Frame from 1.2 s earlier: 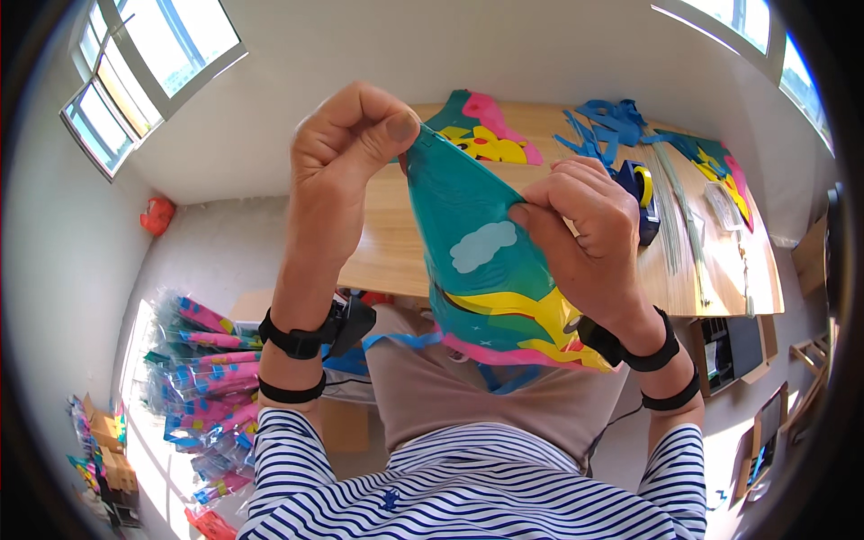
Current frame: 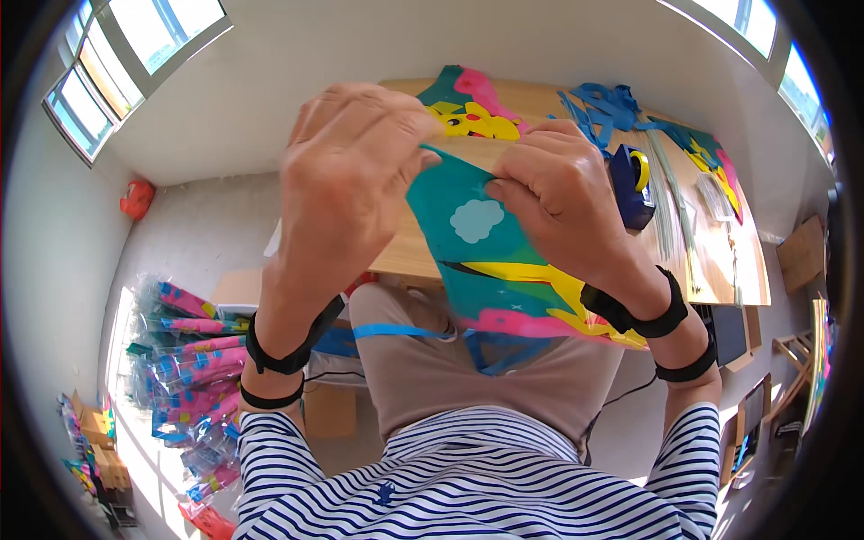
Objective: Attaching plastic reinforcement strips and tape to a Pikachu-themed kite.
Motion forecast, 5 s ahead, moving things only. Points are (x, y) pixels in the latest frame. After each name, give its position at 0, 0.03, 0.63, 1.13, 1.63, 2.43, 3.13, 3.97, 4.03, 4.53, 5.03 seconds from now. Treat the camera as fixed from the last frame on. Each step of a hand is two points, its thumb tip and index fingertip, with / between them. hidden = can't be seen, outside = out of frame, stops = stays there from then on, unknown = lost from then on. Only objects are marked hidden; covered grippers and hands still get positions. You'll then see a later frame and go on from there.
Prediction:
Pikachu kite with blue tails: (520, 277) (520, 279) (519, 257) (505, 257) (495, 263) (482, 259) (477, 254) (403, 214) (397, 205) (419, 50) (446, 58)
left hand: (416, 146)/(414, 124) (430, 155)/(434, 135) (390, 154)/(388, 158) (419, 173)/(425, 169) (453, 197)/(458, 194) (442, 198)/(448, 194) (391, 186)/(393, 184) (226, 149)/(228, 156) (227, 144)/(230, 151) outside (369, 11)/(369, 8)
right hand: (503, 186)/(519, 191) (498, 186)/(514, 192) (523, 211)/(530, 202) (511, 207)/(518, 211) (491, 212)/(498, 211) (505, 215)/(509, 215) (562, 218)/(565, 217) (670, 269)/(665, 254) (674, 265)/(671, 249) (703, 104)/(701, 105) (730, 96)/(733, 94)

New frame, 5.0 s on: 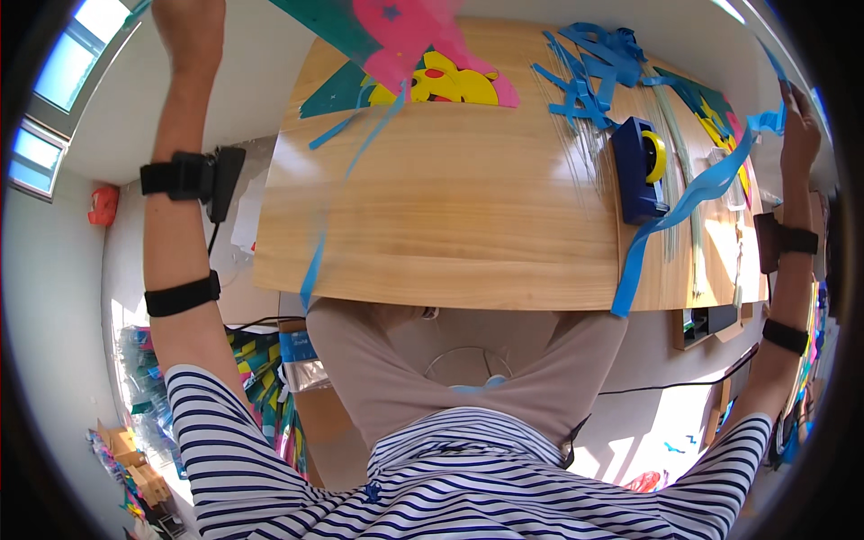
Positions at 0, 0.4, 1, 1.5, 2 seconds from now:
Pikachu kite with blue tails: (371, 20) (417, 135) (440, 210) (431, 219) (426, 219)
left hand: outside (346, 176)/(348, 171) (399, 267)/(398, 262) (375, 296)/(360, 267) (378, 301)/(359, 263)
right hand: (774, 95)/(775, 91) (691, 228)/(688, 218) (434, 309)/(433, 262) (432, 315)/(430, 271) (418, 313)/(416, 267)

